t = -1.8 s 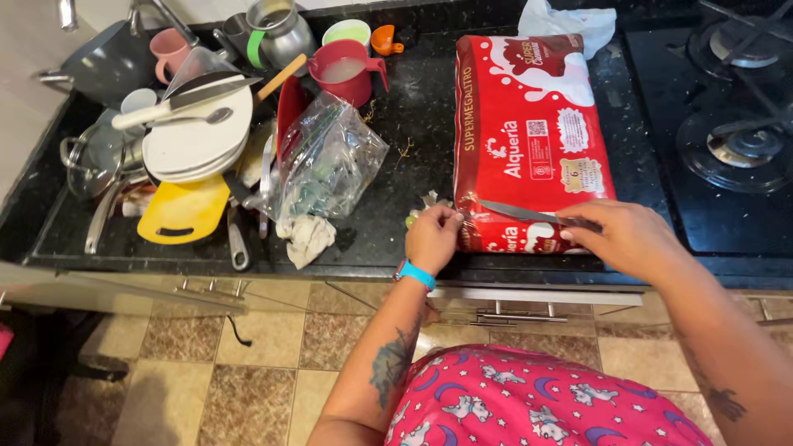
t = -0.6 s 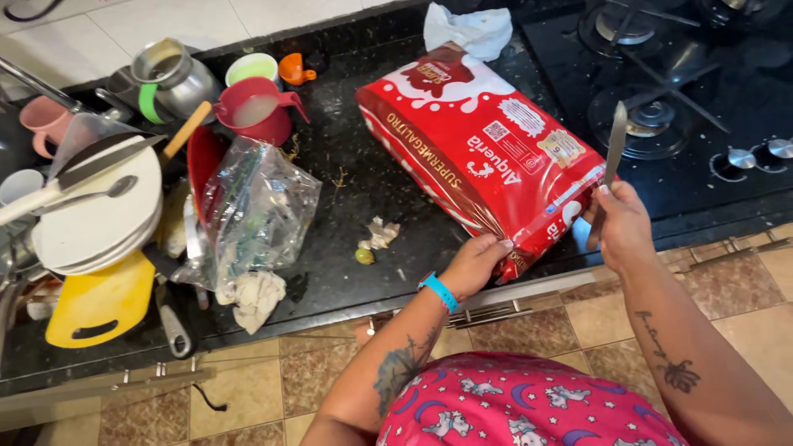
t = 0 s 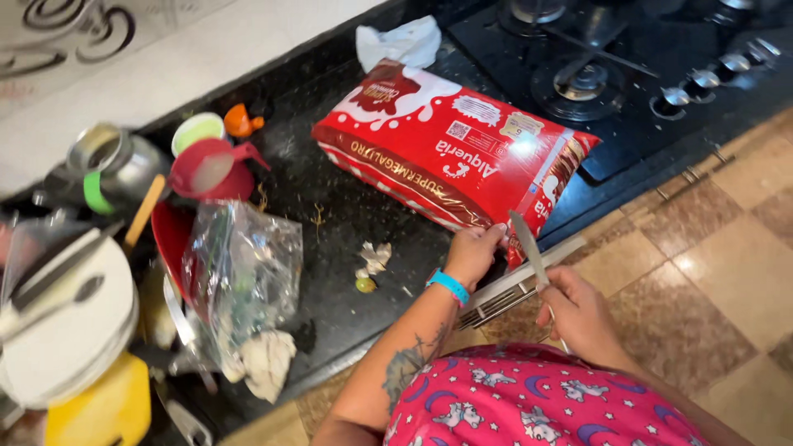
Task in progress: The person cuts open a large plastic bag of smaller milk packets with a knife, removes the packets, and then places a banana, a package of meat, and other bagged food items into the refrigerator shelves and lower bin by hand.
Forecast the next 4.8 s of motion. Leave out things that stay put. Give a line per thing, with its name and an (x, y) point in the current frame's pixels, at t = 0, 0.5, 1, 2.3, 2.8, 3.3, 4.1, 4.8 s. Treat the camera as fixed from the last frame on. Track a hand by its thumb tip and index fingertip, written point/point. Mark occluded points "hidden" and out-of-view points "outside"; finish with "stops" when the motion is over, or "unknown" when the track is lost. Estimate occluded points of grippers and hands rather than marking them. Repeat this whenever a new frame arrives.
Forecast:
large red plastic milk multipack bag: (452, 155) (435, 151) (435, 149) (429, 149) (431, 148) (429, 147) (430, 146) (438, 139)
silver table knife: (539, 273) (499, 282) (485, 267) (496, 257) (495, 254) (495, 248) (518, 239) (529, 223)
left hand: (506, 226)/(503, 245) (489, 227)/(490, 250) (490, 224)/(487, 249) (489, 219)/(488, 198) (490, 213)/(492, 201) (489, 203)/(486, 199) (491, 202)/(487, 199) (507, 193)/(492, 187)
right hand: (543, 285)/(538, 283) (499, 297)/(491, 297) (478, 288)/(475, 282) (485, 279)/(482, 273) (486, 268)/(481, 264) (487, 261)/(482, 258) (514, 253)/(512, 250) (527, 237)/(522, 235)

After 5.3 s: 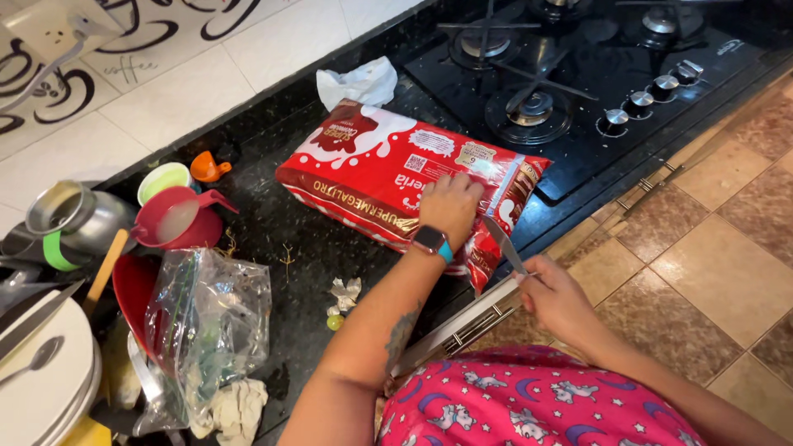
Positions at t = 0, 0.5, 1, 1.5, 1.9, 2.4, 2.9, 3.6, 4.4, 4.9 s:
silver table knife: (513, 258) (519, 206) (520, 195) (518, 272) (505, 249) (510, 239) (554, 205) (520, 224) (523, 205) (538, 201)
left hand: (473, 194)/(473, 191) (478, 217)/(481, 206) (473, 202)/(476, 199) (475, 209)/(471, 206) (478, 206)/(476, 205) (478, 203)/(476, 204) (478, 198)/(475, 199) (486, 183)/(482, 183) (488, 176)/(481, 178) (497, 175)/(489, 163)
right hand: (523, 277)/(516, 278) (500, 230)/(513, 232) (494, 226)/(499, 225) (519, 273)/(505, 268) (499, 250)/(493, 264) (507, 242)/(502, 252) (552, 202)/(543, 207) (516, 228)/(512, 237) (521, 205)/(520, 220) (541, 203)/(537, 213)

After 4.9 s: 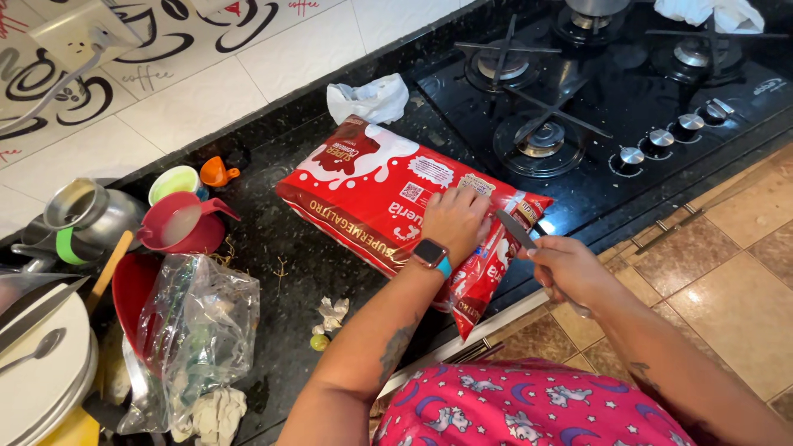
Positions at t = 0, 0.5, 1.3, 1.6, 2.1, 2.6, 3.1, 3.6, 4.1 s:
silver table knife: (530, 248) (527, 240) (542, 225) (567, 209) (538, 218) (543, 214) (585, 201) (561, 193) (542, 177)
left hand: (491, 216)/(484, 203) (495, 203)/(491, 202) (494, 199)/(488, 197) (497, 193)/(498, 187) (498, 192)/(497, 189) (500, 186)/(497, 183) stops
right hand: (533, 250)/(528, 260) (529, 243)/(525, 252) (544, 225)/(544, 235) (571, 208)/(575, 219) (539, 222)/(540, 231) (549, 220)/(548, 228) (594, 207)/(582, 218) (588, 200)/(566, 194) (567, 164)/(562, 175)

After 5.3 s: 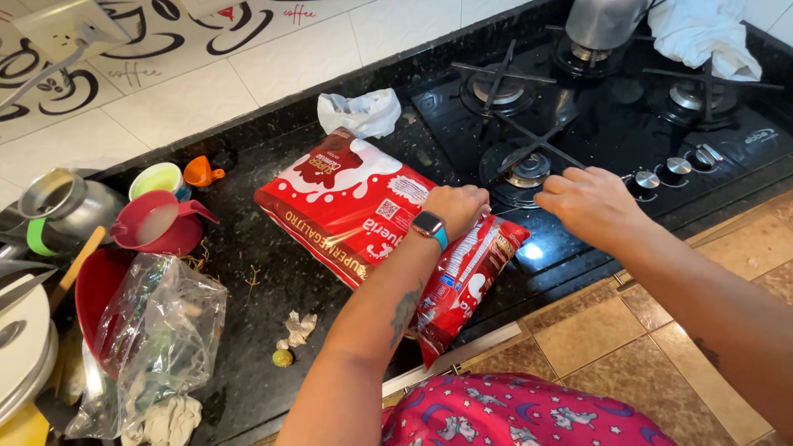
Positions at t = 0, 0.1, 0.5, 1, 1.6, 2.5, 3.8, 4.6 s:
large red plastic milk multipack bag: (382, 223) (381, 223) (381, 226) (379, 223) (382, 225) (390, 233) (360, 245) (328, 255)
silver table knife: (527, 204) (522, 206) (498, 217) (506, 215) (515, 212) (528, 215) (540, 224) (540, 224)
left hand: (487, 209)/(481, 206) (487, 208)/(479, 205) (489, 213)/(480, 210) (488, 211)/(480, 209) (488, 207)/(479, 206) (451, 254)/(457, 219) (367, 300)/(380, 271) (288, 286)/(300, 276)
right hand: (554, 198)/(550, 205) (546, 197)/(545, 206) (513, 204)/(515, 211) (512, 214)/(514, 214) (539, 207)/(535, 209) (551, 225)/(540, 215) (431, 376)/(449, 376) (353, 400)/(344, 376)

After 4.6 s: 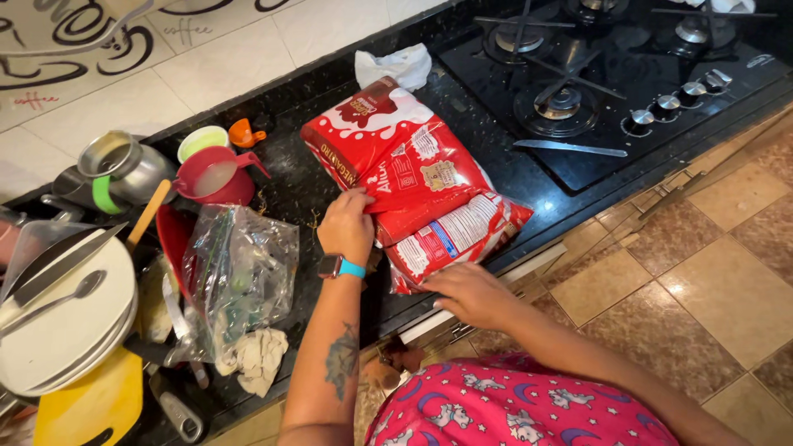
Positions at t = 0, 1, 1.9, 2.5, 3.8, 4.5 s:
large red plastic milk multipack bag: (406, 173) (406, 169) (440, 151) (427, 175) (410, 175) (389, 159)
small red and white milk packet: (446, 235) (473, 240) (468, 166) (535, 144) (496, 157) (496, 157)
small red and white milk packet: hidden hidden hidden hidden (473, 223) (451, 201)
left hand: (362, 214)/(374, 202) (470, 279)/(441, 226) (524, 170)/(527, 156) (524, 177)/(506, 155) (447, 240)/(448, 220) (428, 203)/(431, 208)
right hand: (440, 303)/(429, 284) (498, 257)/(465, 223) (494, 237)/(490, 189) (530, 145)/(536, 101) (511, 216)/(501, 199) (524, 219)/(524, 210)

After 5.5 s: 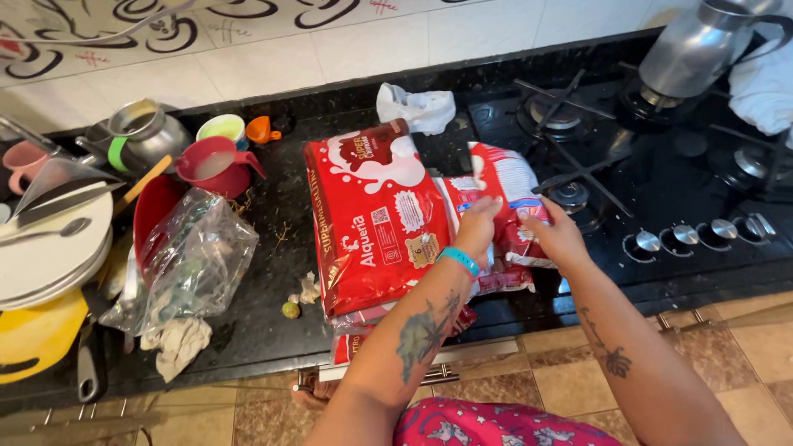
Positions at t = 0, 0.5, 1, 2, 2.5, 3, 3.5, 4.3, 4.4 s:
large red plastic milk multipack bag: (375, 223) (376, 226) (354, 230) (276, 258) (294, 239) (284, 232) stops
small red and white milk packet: hidden hidden hidden hidden (328, 311) (321, 329) (278, 325) (401, 241) (406, 240)
left hand: (502, 198)/(484, 199) (321, 228)/(303, 229) (307, 223)/(316, 236) (287, 330)/(283, 324) (301, 340)/(281, 303) (283, 356)/(274, 319) (266, 335)/(309, 292) (412, 233)/(410, 223) (410, 235)/(403, 224)
right hand: (514, 218)/(532, 199) (431, 213)/(437, 197) (363, 198)/(385, 182) (358, 263)/(362, 254) (370, 328)/(376, 293) (371, 318)/(373, 298) (283, 303)/(287, 291) (389, 266)/(418, 216) (397, 273)/(422, 223)

